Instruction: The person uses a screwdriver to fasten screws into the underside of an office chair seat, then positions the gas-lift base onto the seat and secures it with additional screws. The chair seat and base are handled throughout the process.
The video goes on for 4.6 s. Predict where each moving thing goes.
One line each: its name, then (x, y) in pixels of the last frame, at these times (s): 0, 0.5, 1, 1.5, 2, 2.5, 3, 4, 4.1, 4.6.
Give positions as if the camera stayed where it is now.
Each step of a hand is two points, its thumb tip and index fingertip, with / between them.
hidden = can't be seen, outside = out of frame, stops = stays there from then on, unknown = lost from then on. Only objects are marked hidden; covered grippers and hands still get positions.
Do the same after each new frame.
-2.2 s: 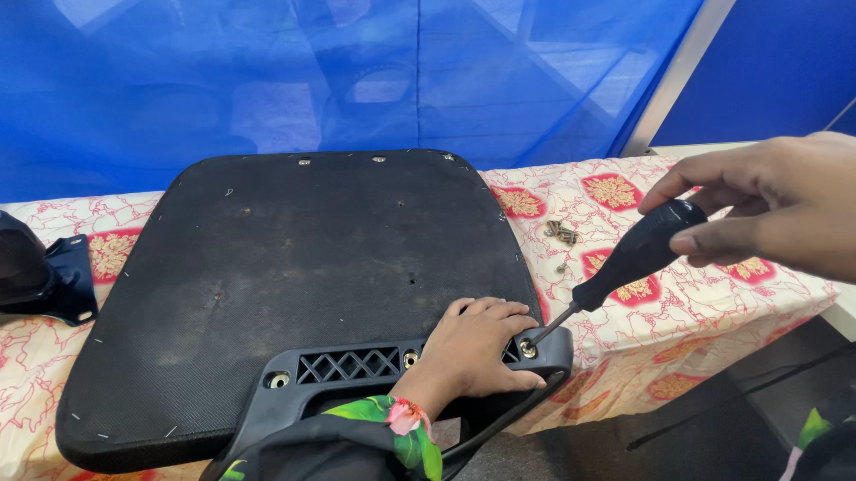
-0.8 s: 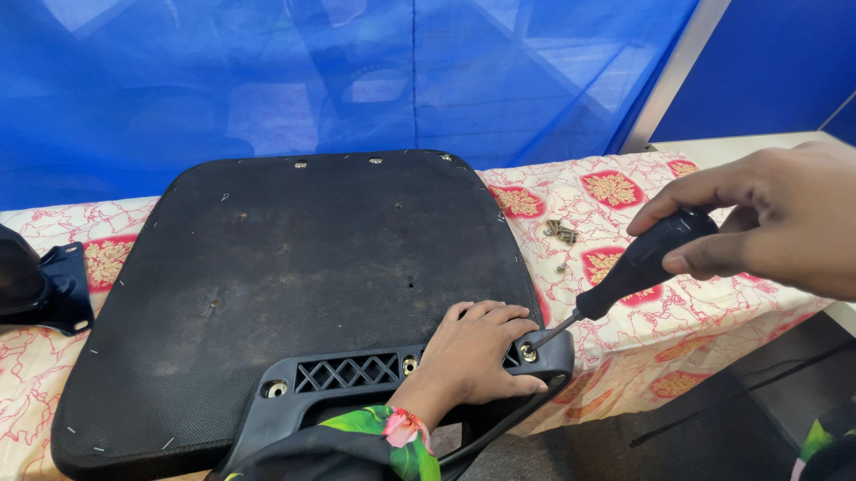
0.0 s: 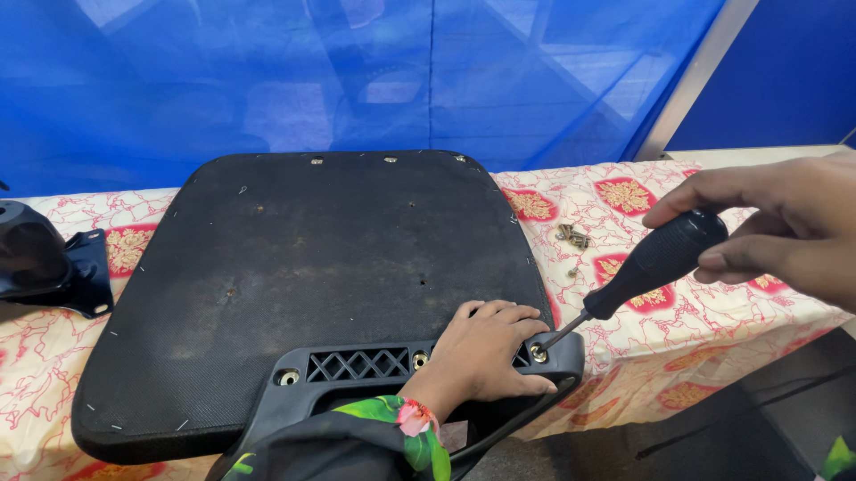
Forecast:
black-handled screwdriver: (630, 277) (629, 279) (636, 292) (636, 282) (625, 281) (635, 283) (633, 280) (620, 258) (638, 226) (515, 279)
left hand: (550, 394)/(543, 330) (550, 397)/(543, 332) (553, 396)/(545, 332) (548, 394)/(539, 331) (549, 394)/(540, 330) (550, 393)/(543, 329) (554, 391)/(541, 319) (566, 379)/(542, 308) (559, 355)/(540, 311) (491, 271)/(505, 264)
right hand: (699, 250)/(661, 221) (656, 220)/(685, 256) (710, 268)/(687, 235) (688, 237)/(680, 216) (673, 251)/(665, 231) (683, 268)/(673, 227) (649, 211)/(700, 245) (672, 174)/(676, 216) (729, 106)/(701, 164) (587, 270)/(560, 284)

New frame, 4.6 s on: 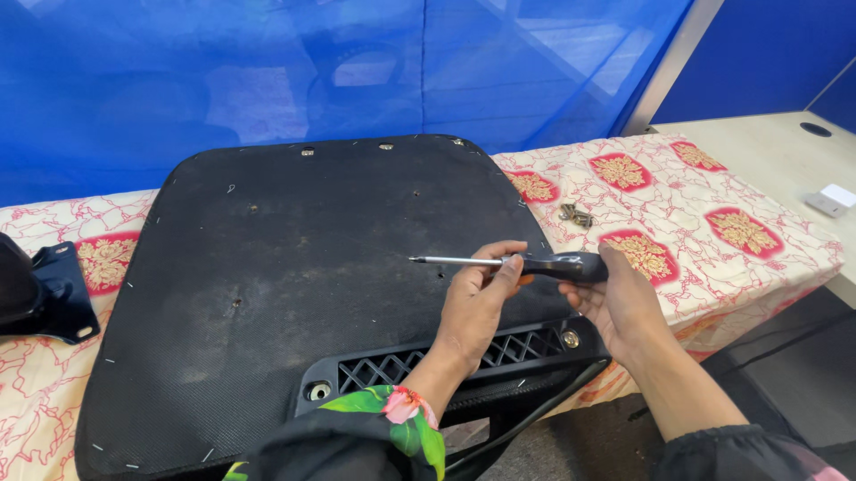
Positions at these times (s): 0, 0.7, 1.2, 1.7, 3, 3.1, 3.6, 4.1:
black-handled screwdriver: (535, 265) (530, 243) (558, 237) (547, 251) (503, 254) (486, 266) (397, 325) (414, 310)
brass screw: hidden hidden hidden hidden (546, 206) (529, 211) (498, 257) (523, 298)
brass screw: hidden hidden hidden hidden (542, 207) (526, 212) (490, 269) (507, 314)
left hand: (517, 260)/(527, 251) (515, 229)/(524, 232) (545, 192)/(553, 207) (564, 214)/(548, 221) (541, 210)/(520, 222) (527, 221)/(497, 231) (456, 330)/(407, 250) (473, 365)/(450, 297)
right hand: (604, 249)/(576, 265) (584, 223)/(567, 244) (588, 220)/(584, 213) (573, 225)/(567, 221) (547, 215)/(539, 202) (532, 218)/(521, 209) (497, 256)/(497, 245) (509, 304)/(509, 293)

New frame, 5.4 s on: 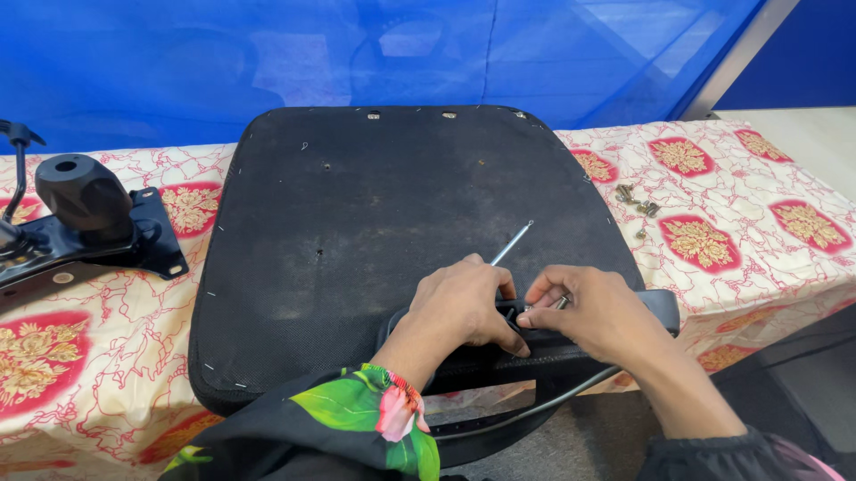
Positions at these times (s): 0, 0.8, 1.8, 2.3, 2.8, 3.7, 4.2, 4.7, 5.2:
black-handled screwdriver: (471, 287) (414, 295) (361, 318) (354, 319) stops
brass screw: (559, 303) (505, 290) (443, 310) (439, 306) (385, 326) (395, 317) (411, 307) (393, 322) (391, 324)
left hand: (521, 361)/(503, 301) (461, 366)/(452, 297) (428, 356)/(413, 311) (414, 377)/(406, 308) (401, 386)/(396, 318) (405, 386)/(403, 310) (408, 393)/(376, 269) (415, 392)/(373, 262) (416, 394)/(382, 273)
right hand: (522, 318)/(534, 305) (521, 297)/(510, 290) (440, 324)/(434, 307) (438, 305)/(441, 293) (385, 326)/(384, 313) (391, 322)/(396, 312) (416, 304)/(422, 293) (400, 323)/(398, 307) (393, 318)/(389, 311)

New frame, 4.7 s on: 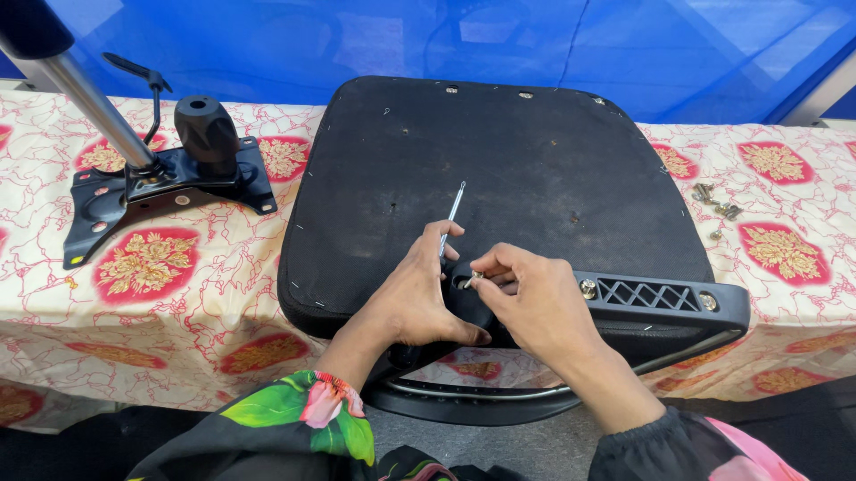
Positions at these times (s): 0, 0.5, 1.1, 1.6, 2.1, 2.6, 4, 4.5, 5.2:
black-handled screwdriver: (432, 274) (431, 276) (428, 279) (424, 286) (425, 287) (425, 286) (435, 282) (435, 282) (460, 258)
brass screw: (469, 279) (466, 282) (459, 283) (456, 293) (461, 296) hidden hidden hidden hidden
left hand: (483, 344)/(455, 224) (484, 346)/(460, 237) (478, 350)/(462, 274) (475, 360)/(456, 280) (479, 362)/(462, 283) (479, 357)/(462, 273) (485, 357)/(465, 278) (485, 355)/(465, 276) (468, 203)/(465, 212)
right hand: (477, 280)/(475, 267) (470, 276)/(464, 271) (465, 286)/(467, 280) (461, 296)/(463, 296) (470, 296)/(461, 294) (456, 291)/(474, 282) (467, 292)/(474, 292) (469, 289)/(467, 287) (465, 304)/(476, 199)

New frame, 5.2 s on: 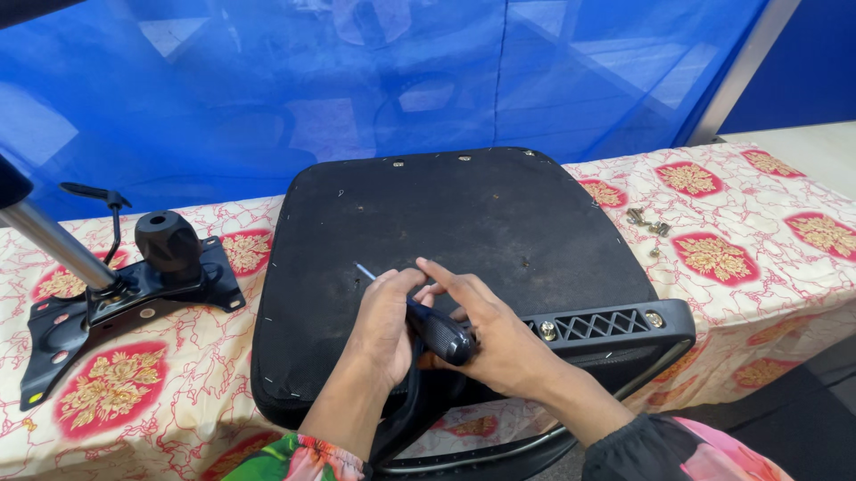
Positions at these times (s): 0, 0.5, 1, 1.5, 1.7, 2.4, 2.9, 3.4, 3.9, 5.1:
black-handled screwdriver: (419, 315) (498, 259) (503, 260) (498, 261) (488, 259) (480, 254) (461, 253) (451, 246) (471, 254) (461, 259)
left hand: (417, 263)/(421, 269) (461, 358)/(422, 300) (442, 364)/(415, 343) (438, 350)/(427, 343) (438, 349)/(429, 341) (439, 348)/(433, 341) stops
right hand: (428, 360)/(421, 259) (493, 241)/(523, 216) (502, 227)/(540, 196) (492, 228)/(532, 198) (478, 228)/(525, 199) (462, 231)/(508, 182) (435, 239)/(479, 153) (424, 196)/(454, 153) (487, 209)/(484, 188) (482, 207)/(472, 186)

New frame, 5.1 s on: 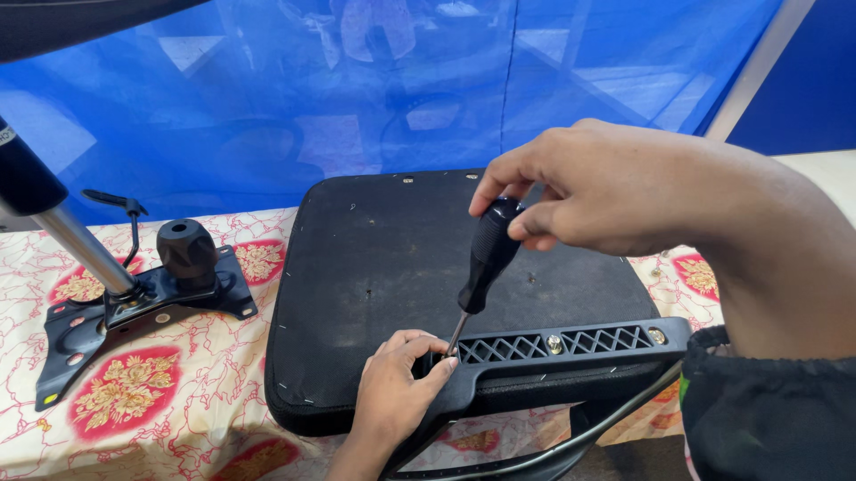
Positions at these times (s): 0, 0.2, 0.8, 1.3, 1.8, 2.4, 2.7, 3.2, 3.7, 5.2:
black-handled screwdriver: (479, 278) (485, 275) (479, 276) (483, 267) (461, 273) (459, 258) (465, 258) (462, 247) (461, 248) (462, 258)
right hand: (502, 228)/(490, 206) (489, 206)/(551, 223) (488, 217)/(545, 217) (504, 208)/(509, 199) (475, 226)/(436, 203) (469, 206)/(449, 187) (469, 200)/(492, 192) (477, 188)/(459, 175) (476, 187)/(458, 162) (482, 209)/(460, 192)

